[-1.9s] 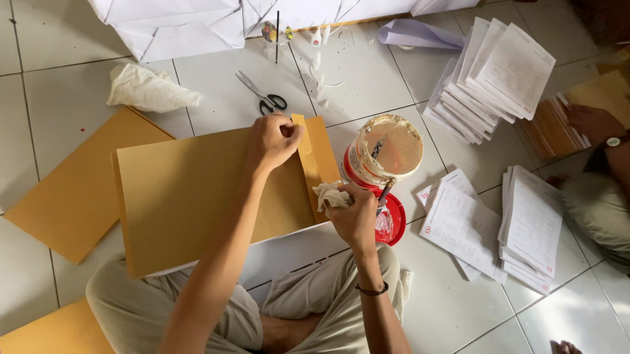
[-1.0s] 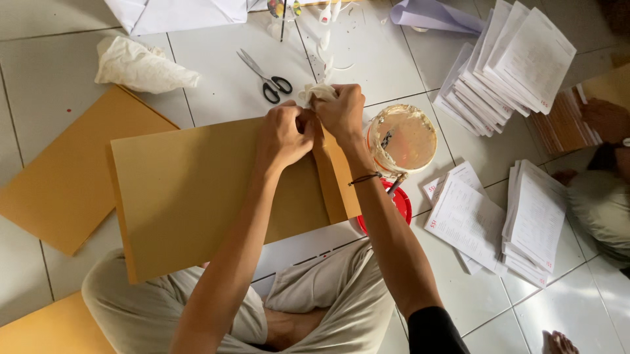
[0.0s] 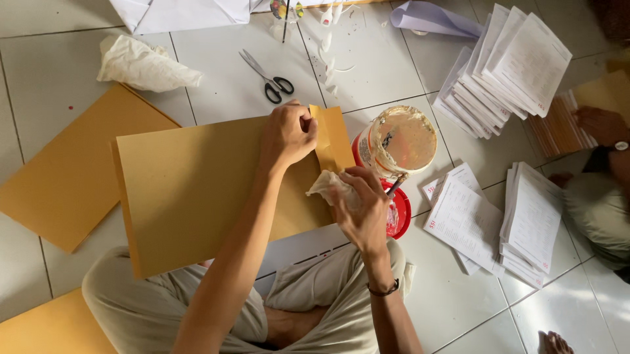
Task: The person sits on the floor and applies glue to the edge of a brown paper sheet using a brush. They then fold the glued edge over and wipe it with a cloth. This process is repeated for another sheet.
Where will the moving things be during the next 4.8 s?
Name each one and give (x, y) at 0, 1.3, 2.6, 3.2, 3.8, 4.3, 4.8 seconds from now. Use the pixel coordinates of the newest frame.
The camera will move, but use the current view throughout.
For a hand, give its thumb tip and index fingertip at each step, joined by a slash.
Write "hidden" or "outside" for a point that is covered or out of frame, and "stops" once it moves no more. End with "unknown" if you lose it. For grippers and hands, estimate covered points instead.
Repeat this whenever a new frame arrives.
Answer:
small white wiping cloth: (333, 188) (336, 172) (338, 186) (340, 216) (328, 207) (328, 168) (344, 185)
right hand: (332, 185)/(339, 179) (345, 160)/(338, 155) (342, 184)/(336, 177) (347, 217)/(338, 210) (339, 200)/(330, 195) (342, 167)/(332, 164) (350, 184)/(337, 177)

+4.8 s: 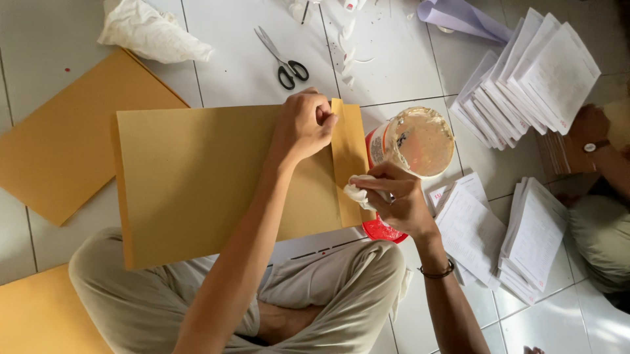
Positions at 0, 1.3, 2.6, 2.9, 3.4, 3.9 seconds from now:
small white wiping cloth: (359, 191) (342, 190) (343, 207) (334, 132) (341, 202) (333, 106)
left hand: (330, 118)/(323, 125) (323, 116)/(323, 102) (320, 81)/(300, 107) (316, 78)/(304, 111) (317, 77)/(301, 110) (315, 72)/(311, 86)
right hand: (365, 190)/(352, 181) (342, 183)/(336, 177) (344, 198)/(339, 191) (336, 126)/(331, 121) (342, 193)/(341, 186) (329, 102)/(327, 100)

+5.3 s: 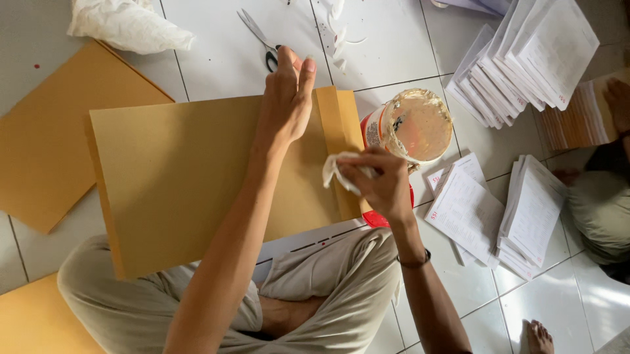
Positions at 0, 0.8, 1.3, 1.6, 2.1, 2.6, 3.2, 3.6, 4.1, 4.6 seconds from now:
small white wiping cloth: (340, 170) (347, 159) (336, 99) (341, 126) (354, 183) (338, 104) (305, 283) (343, 223) (359, 192) (355, 200)
brown paper-covered booklet: (220, 180) (223, 182) (217, 183) (222, 180) (213, 178) (228, 176) (242, 191) (243, 190) (253, 192) (254, 188)
left hand: (310, 60)/(302, 77) (310, 64)/(305, 75) (324, 64)/(305, 83) (322, 64)/(308, 78) (328, 68)/(310, 78) (334, 70)/(313, 79) (359, 232)/(365, 205) (345, 239)/(363, 214) (335, 220)/(370, 209) (321, 220)/(356, 183)
right hand: (341, 167)/(341, 159) (352, 161)/(351, 151) (335, 98)/(337, 106) (344, 127)/(351, 141) (357, 184)/(354, 177) (339, 104)/(357, 125) (313, 293)/(312, 297) (354, 235)/(353, 225) (364, 197)/(366, 193) (361, 203)/(374, 198)

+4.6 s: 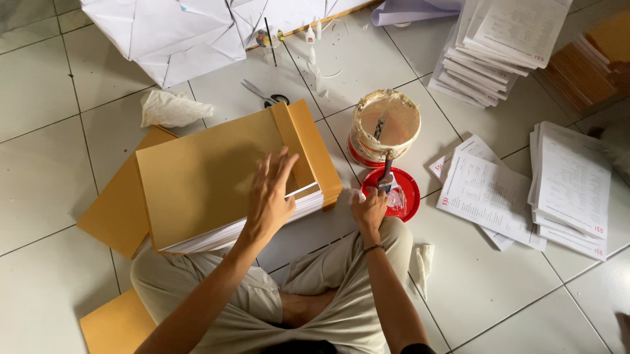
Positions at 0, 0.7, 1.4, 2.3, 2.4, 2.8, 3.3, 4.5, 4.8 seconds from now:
brown paper-covered booklet: (225, 173) (95, 217) outside outside (131, 353) (134, 351) outside (131, 310) (131, 310)
brown paper-covered booklet: hidden (310, 147) (310, 147) (310, 147) (310, 147) (310, 147) (310, 147) (310, 147) (221, 185)
left hand: (289, 195)/(297, 157) outside (49, 338)/(42, 338) (91, 335)/(62, 341) (91, 335)/(62, 340) (95, 334)/(71, 340) (88, 352)/outside (288, 129)/(281, 111) (287, 114)/(277, 110)
right hand: (357, 196)/(367, 189) (224, 231)/(243, 189) outside (174, 350)/(178, 330) (174, 349)/(178, 331) (171, 352)/(178, 326) outside/(169, 328) (342, 212)/(349, 200) (323, 192)/(333, 181)

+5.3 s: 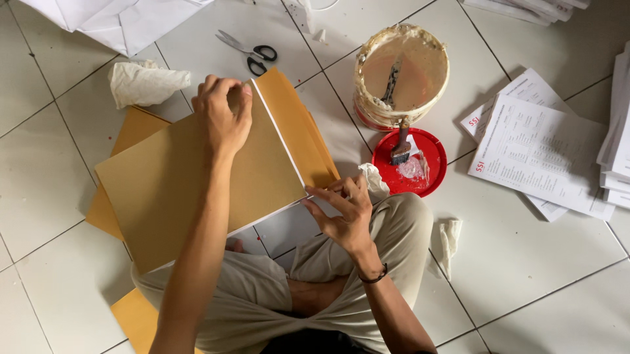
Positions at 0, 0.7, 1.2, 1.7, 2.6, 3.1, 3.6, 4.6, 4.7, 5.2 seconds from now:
glue brush with dark handle: (402, 144) (402, 144) (402, 144) (402, 144) (402, 144) (402, 144) (407, 135) (422, 165) (435, 160) (425, 166)
left hand: (248, 89)/(242, 89) (242, 92)/(242, 90) (245, 97)/(242, 91) (244, 96)/(242, 90) (238, 105)/(240, 91) (239, 103)/(240, 92) (243, 91)/(240, 95) (244, 85)/(240, 94) stops
right hand: (304, 198)/(309, 191) (304, 197)/(305, 193) (303, 199)/(316, 189) (299, 200)/(314, 191) (296, 200)/(301, 192) (291, 204)/(301, 196) (384, 141)/(408, 132) (409, 168)/(409, 168) (436, 156)/(433, 159) (420, 168)/(419, 168)

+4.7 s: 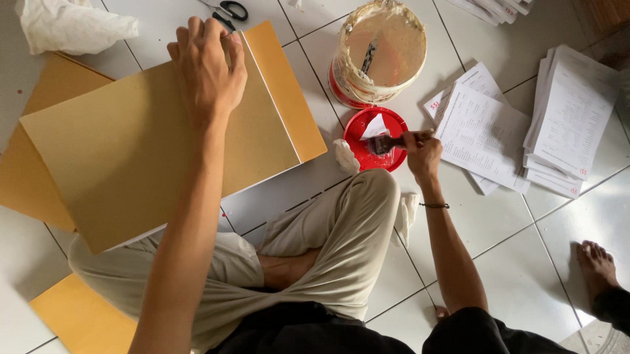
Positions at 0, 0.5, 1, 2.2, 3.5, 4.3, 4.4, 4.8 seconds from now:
brown paper-covered booklet: (171, 138) (170, 138) (171, 136) (176, 130) (199, 112) (197, 116) (196, 116) (188, 112)
glue brush with dark handle: (396, 142) (388, 148) (377, 144) (343, 134) (360, 140) (301, 33) (312, 21) (338, 119)
right hand: (406, 135)/(403, 139) (394, 145)/(393, 145) (370, 160)/(369, 156) (355, 87)/(349, 103) (392, 106)/(380, 120) outside/(316, 11) outside/(322, 6) (355, 65)/(350, 85)

